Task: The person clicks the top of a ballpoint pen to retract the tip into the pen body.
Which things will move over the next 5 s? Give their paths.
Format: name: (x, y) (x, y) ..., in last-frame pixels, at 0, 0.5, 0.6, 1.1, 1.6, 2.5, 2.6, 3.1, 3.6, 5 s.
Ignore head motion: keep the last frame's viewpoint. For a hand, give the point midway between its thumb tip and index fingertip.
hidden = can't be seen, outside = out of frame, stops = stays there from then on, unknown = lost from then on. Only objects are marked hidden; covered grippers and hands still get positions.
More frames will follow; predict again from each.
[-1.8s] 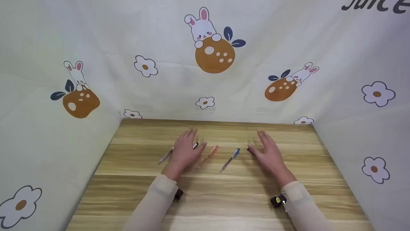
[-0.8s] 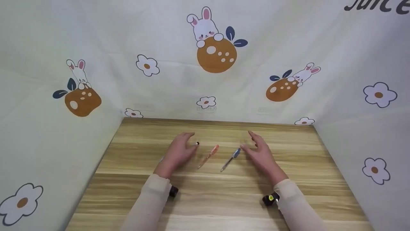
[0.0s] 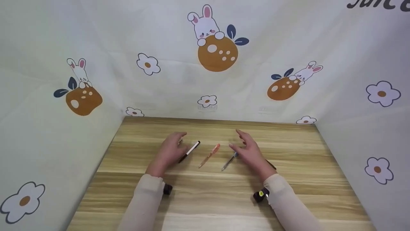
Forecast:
translucent gray click pen: (171, 150) (171, 150) (171, 150) (171, 150) (171, 150) (171, 150) (171, 150) (173, 143) (174, 143) (180, 144)
left hand: (184, 141) (179, 143) (179, 142) (177, 144) (173, 145) (170, 149) (170, 149) (169, 151) (170, 151) (178, 149)
right hand: (231, 139) (224, 138) (222, 138) (214, 138) (207, 139) (195, 141) (194, 141) (190, 141) (190, 141) (194, 138)

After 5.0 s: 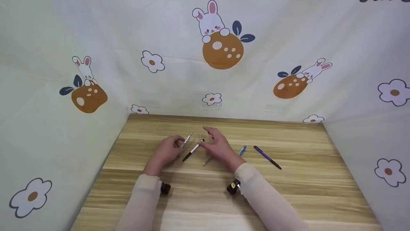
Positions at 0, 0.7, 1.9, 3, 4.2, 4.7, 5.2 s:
translucent gray click pen: (183, 146) (194, 141) (215, 144) (221, 147) stops
left hand: (182, 147) (192, 145) (211, 150) (220, 151) stops
right hand: (199, 137) (206, 133) (216, 132) (220, 134) (221, 134) stops

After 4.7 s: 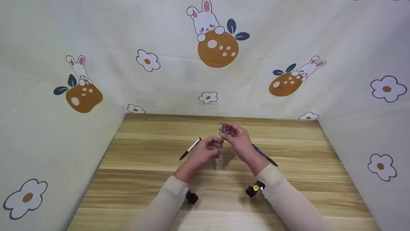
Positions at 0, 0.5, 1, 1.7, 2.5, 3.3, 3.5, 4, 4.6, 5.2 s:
translucent gray click pen: (221, 143) (219, 143) (211, 142) (203, 142) (194, 141) (186, 141) (184, 141) (179, 141) (176, 143) (174, 144)
left hand: (218, 149) (216, 148) (209, 147) (201, 146) (192, 144) (183, 144) (181, 144) (177, 144) (172, 146) (170, 146)
right hand: (218, 131) (219, 129) (218, 131) (217, 134) (207, 135) (200, 135) (198, 135) (195, 135) (193, 136) (190, 138)

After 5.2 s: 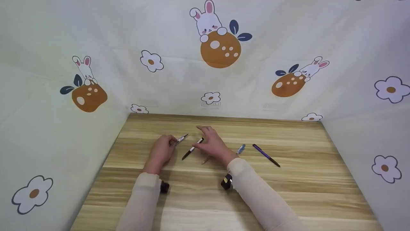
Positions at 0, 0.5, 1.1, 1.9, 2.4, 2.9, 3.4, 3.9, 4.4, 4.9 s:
white and black click pen: (192, 149) (192, 149) (192, 149) (192, 149) (193, 148) (195, 147) (196, 147) (206, 144) (215, 143) (223, 145)
left hand: (172, 146) (173, 146) (177, 145) (188, 150) (189, 152) (189, 152) (190, 152) (200, 149) (210, 147) (217, 150)
right hand: (193, 137) (193, 137) (196, 140) (201, 142) (203, 143) (205, 143) (206, 142) (212, 136) (219, 133) (223, 132)

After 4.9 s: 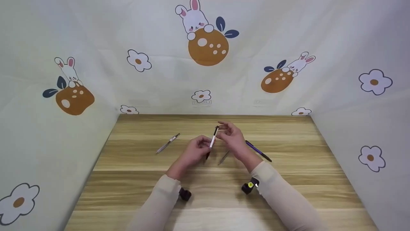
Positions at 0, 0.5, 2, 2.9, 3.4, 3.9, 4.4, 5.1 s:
white and black click pen: (212, 142) (217, 142) (223, 140) (219, 141) (211, 140) (203, 140) (195, 141) (189, 143)
left hand: (209, 148) (214, 147) (220, 146) (216, 147) (208, 146) (200, 146) (192, 147) (185, 148)
right hand: (215, 130) (216, 130) (220, 130) (219, 128) (215, 130) (210, 132) (205, 133) (198, 135)

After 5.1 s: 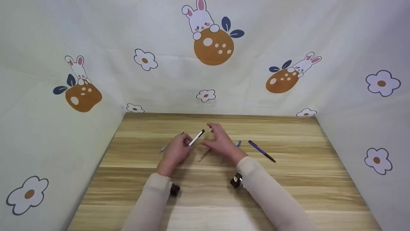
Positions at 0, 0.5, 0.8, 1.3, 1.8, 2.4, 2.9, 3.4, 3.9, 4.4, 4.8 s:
white and black click pen: (193, 142) (189, 143) (186, 143) (182, 144) (181, 144) (181, 144) (181, 144) (186, 142) stops
left hand: (189, 146) (186, 147) (182, 148) (179, 148) (177, 148) (178, 148) (177, 148) (184, 145) (194, 149) (201, 152) (204, 153)
right hand: (202, 134) (198, 136) (197, 136) (195, 137) (192, 138) (192, 138) (195, 138) (202, 139) (209, 140) (214, 142) (217, 143)

